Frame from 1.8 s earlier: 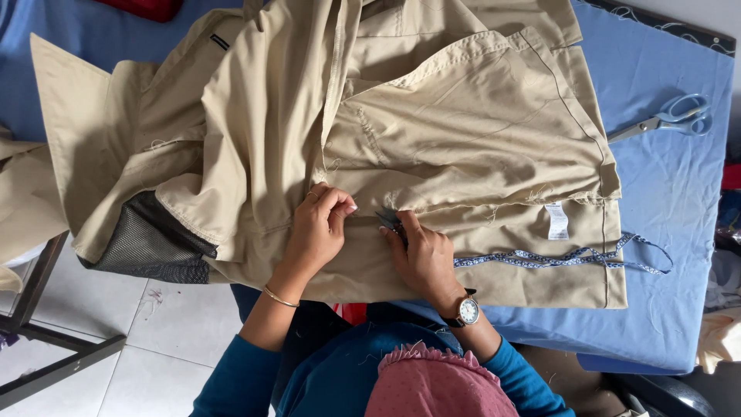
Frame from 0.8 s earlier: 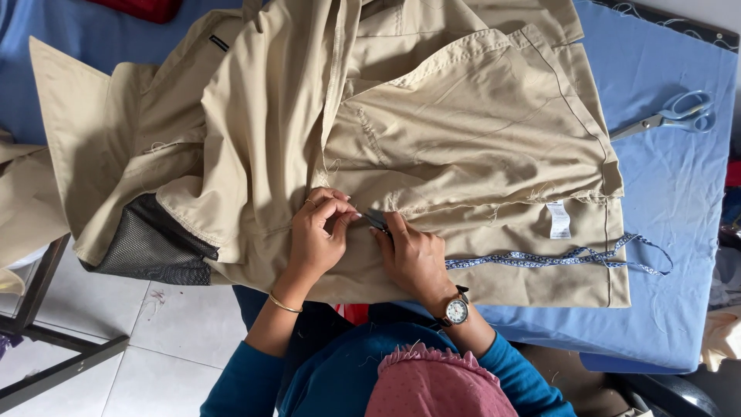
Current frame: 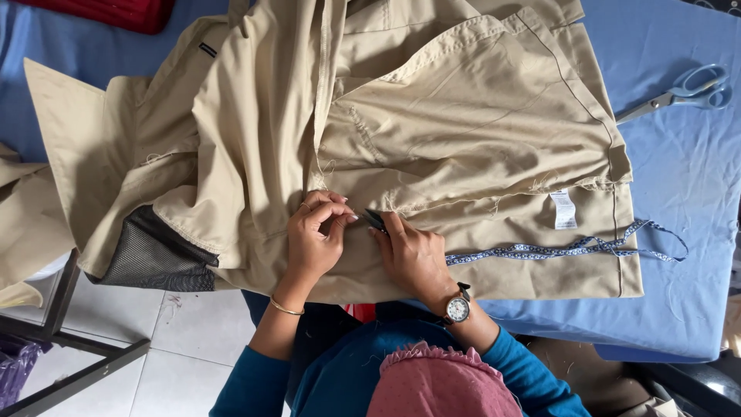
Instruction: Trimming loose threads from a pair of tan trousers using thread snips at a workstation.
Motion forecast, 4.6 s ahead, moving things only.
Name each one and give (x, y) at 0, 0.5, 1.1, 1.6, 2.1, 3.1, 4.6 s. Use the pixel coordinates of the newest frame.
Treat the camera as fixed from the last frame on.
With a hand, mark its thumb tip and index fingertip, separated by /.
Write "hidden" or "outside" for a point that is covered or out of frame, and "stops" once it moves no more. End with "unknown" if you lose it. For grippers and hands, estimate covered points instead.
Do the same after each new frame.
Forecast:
black thread snips with blue patterned cord: (376, 221) (411, 205) (379, 226) (328, 203) (328, 200) (366, 183) (358, 203)
left hand: (353, 211)/(350, 218) (309, 198)/(315, 211) (260, 205)/(268, 215) (273, 204)/(280, 212) (281, 208)/(289, 218) (310, 205)/(310, 209) (275, 200)/(276, 194)
right hand: (375, 233)/(384, 220) (405, 215)/(402, 210) (376, 235)/(380, 219) (330, 215)/(333, 202) (330, 209)/(332, 201) (354, 188)/(358, 185) (349, 207)/(347, 206)

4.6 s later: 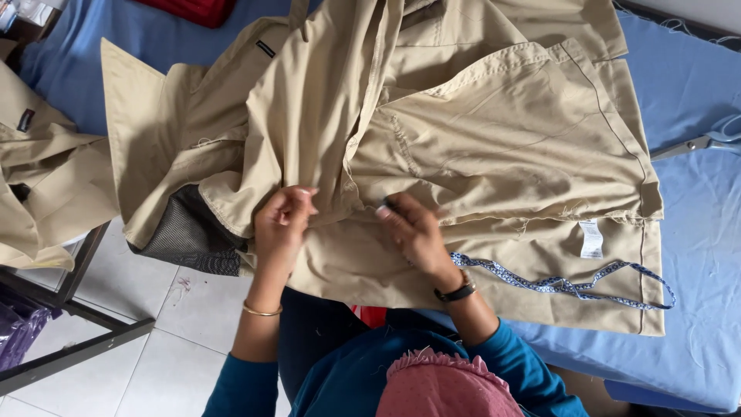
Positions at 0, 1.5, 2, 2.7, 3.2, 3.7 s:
black thread snips with blue patterned cord: (390, 207) (418, 202) (441, 193) (438, 227) (389, 295) (425, 197)
tan garment with black mesh panel: (359, 166) (365, 176) (363, 166) (367, 149) (365, 160) (366, 159)
left hand: (311, 196)/(312, 190) (163, 410)/(177, 401) unknown
right hand: (382, 211)/(379, 209) (415, 208)/(412, 208) (428, 198)/(437, 190) (425, 225)/(427, 219) (390, 298)/(373, 283) (417, 203)/(426, 196)

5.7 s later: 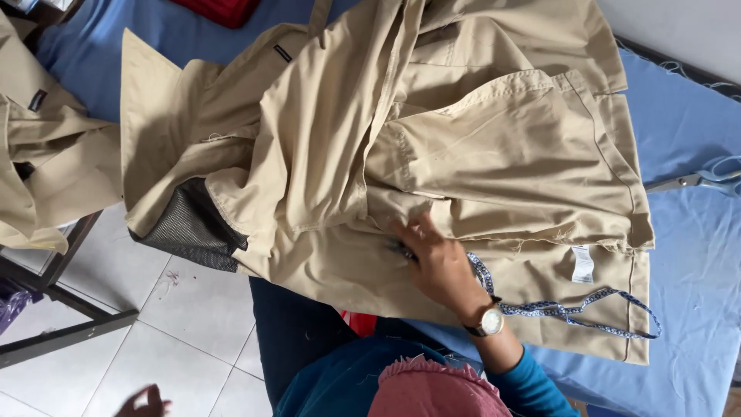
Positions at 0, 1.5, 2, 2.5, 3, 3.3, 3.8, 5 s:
black thread snips with blue patterned cord: (408, 249) (389, 216) (388, 217) (385, 219) (367, 222) (382, 226) (459, 231) (436, 248)
left hand: (147, 376)/(134, 378) (352, 215)/(354, 212) (347, 213)/(351, 213) (344, 217)/(345, 217) (349, 218)/(350, 218) (334, 217)/(337, 217) (378, 234)/(389, 213) (330, 255)/(336, 273)
right hand: (418, 245)/(392, 218) (370, 215)/(369, 215) (367, 217)/(367, 216) (371, 220)/(374, 213) (367, 231)/(376, 228) (380, 230)/(388, 232) (440, 219)/(440, 222) (418, 243)/(420, 233)

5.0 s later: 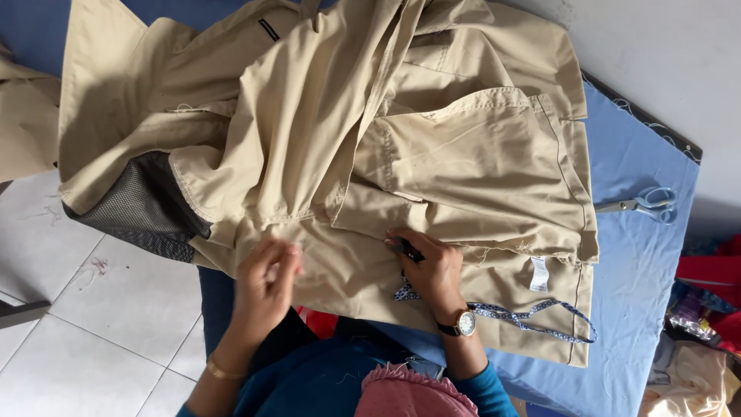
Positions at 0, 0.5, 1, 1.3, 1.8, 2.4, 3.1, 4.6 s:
black thread snips with blue patterned cord: (409, 249) (396, 333) (443, 261) (429, 243) (430, 244) (452, 232) (401, 281) (439, 287)
left hand: (299, 248)/(304, 269) (130, 305)/(87, 291) (381, 257)/(385, 252) (382, 252)/(386, 238) (383, 227)/(383, 225) (388, 209)/(390, 207) (395, 237)/(385, 220) (345, 332)/(357, 338)
right hand: (391, 242)/(394, 233) (377, 335)/(379, 340) (418, 257)/(419, 250) (420, 240)/(407, 228) (407, 242)/(409, 228) (428, 225)/(427, 226) (383, 283)/(378, 271) (420, 283)/(413, 292)

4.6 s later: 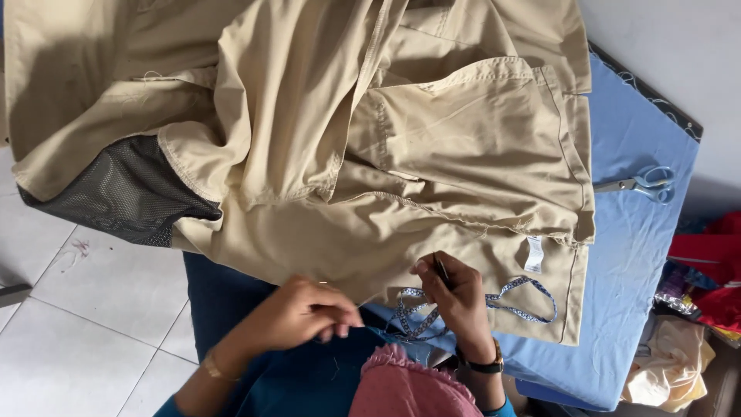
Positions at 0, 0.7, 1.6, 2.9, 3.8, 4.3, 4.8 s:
black thread snips with blue patterned cord: (441, 270) (463, 219) (442, 239) (497, 291) (552, 246) (568, 247) (521, 240)
tan garment with black mesh panel: (347, 144) (356, 133) (374, 131) (388, 135) (378, 126) (393, 127) (392, 126)
left hand: (343, 318)/(357, 324) (259, 296)/(257, 273) (409, 206)/(416, 210) (310, 284)/(325, 280) (494, 229)/(495, 223) (500, 196)/(497, 203) (495, 186)/(495, 199)
right hand: (421, 266)/(414, 275) (440, 207)/(439, 199) (430, 235)/(435, 217) (468, 294)/(481, 276) (536, 235)/(546, 227) (554, 236)/(559, 226) (511, 235)/(514, 228)

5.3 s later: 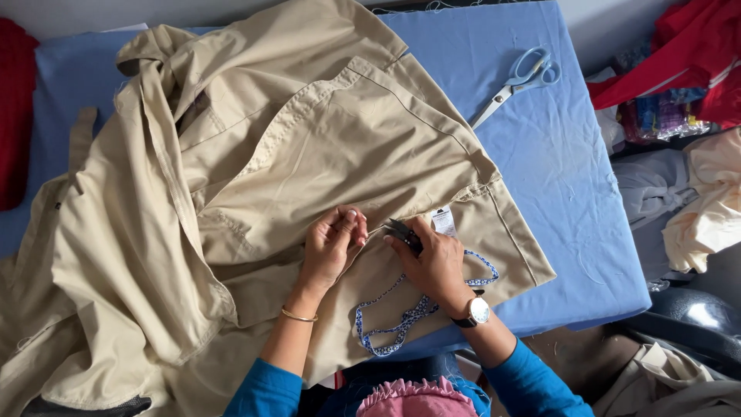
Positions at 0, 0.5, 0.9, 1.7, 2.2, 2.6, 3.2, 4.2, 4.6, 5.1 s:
black thread snips with blue patterned cord: (404, 234) (399, 239) (399, 245) (378, 244) (386, 259) (474, 220) (449, 214) (427, 230) (425, 230) (477, 226)
left hand: (353, 211)/(363, 220) (329, 233)/(337, 235) (361, 233)/(360, 234) (363, 238)/(363, 239) (344, 238)/(351, 251) outside/(332, 396) (424, 233)/(417, 215) (415, 224)/(410, 225) (417, 229)/(413, 231) (405, 252)/(400, 263)
right hand: (391, 241)/(406, 235) (388, 245)/(401, 238) (386, 250)/(398, 242) (373, 253)/(385, 249) (378, 269)/(385, 261) (446, 225)/(446, 208) (432, 219)/(450, 211) (420, 237)/(432, 233) (422, 238)/(433, 237) (459, 217)/(468, 221)

